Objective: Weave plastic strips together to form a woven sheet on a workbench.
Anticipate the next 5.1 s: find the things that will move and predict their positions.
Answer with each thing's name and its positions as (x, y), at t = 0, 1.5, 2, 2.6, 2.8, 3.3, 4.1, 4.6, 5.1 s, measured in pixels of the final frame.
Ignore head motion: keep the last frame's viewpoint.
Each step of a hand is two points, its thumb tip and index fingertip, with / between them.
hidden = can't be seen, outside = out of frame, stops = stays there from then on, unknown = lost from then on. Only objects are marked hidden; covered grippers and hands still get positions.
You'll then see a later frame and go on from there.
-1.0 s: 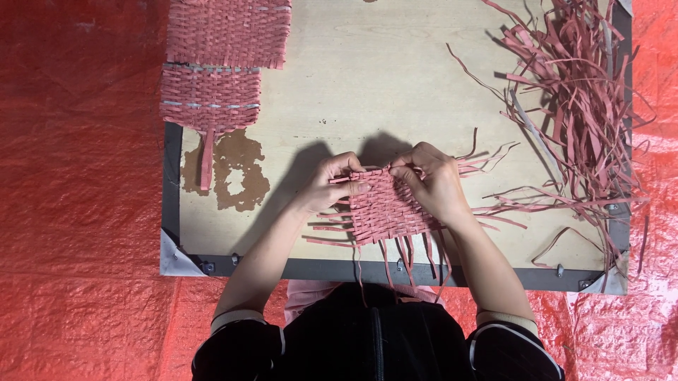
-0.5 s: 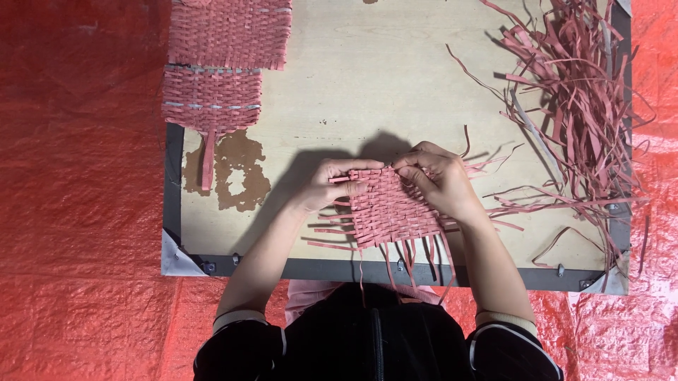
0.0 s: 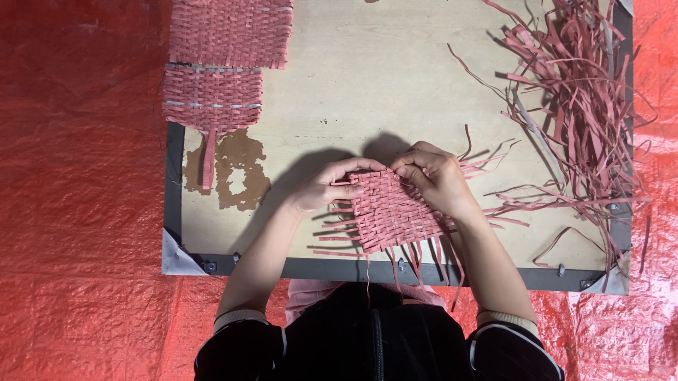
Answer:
unfinished pink woven sheet with loose strip ends: (395, 210) (393, 204) (390, 199) (387, 199) (386, 198) (388, 195) (386, 195) (386, 181) (390, 180)
left hand: (366, 196)/(384, 169) (362, 185)/(378, 165) (362, 181)/(377, 160) (363, 179)/(378, 158) (362, 179)/(377, 158) (365, 170)/(376, 154) (362, 159)/(359, 161) (353, 154)/(354, 157) (353, 145)/(349, 143)
right hand: (398, 170)/(394, 169) (394, 169)/(389, 171) (389, 160)/(391, 161) (387, 162)/(390, 163) (385, 161)/(387, 163) (385, 162)/(390, 162) (381, 201)/(384, 158) (393, 162)/(404, 148) (389, 160)/(403, 144)

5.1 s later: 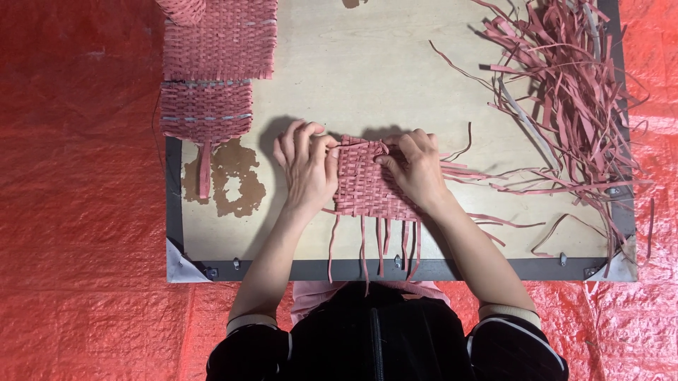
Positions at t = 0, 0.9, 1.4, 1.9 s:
left hand: (337, 149)/(333, 147) (342, 149)/(338, 156) (351, 152)/(343, 154) (345, 154)/(337, 161)
right hand: (374, 161)/(387, 144) (364, 164)/(371, 149) stops

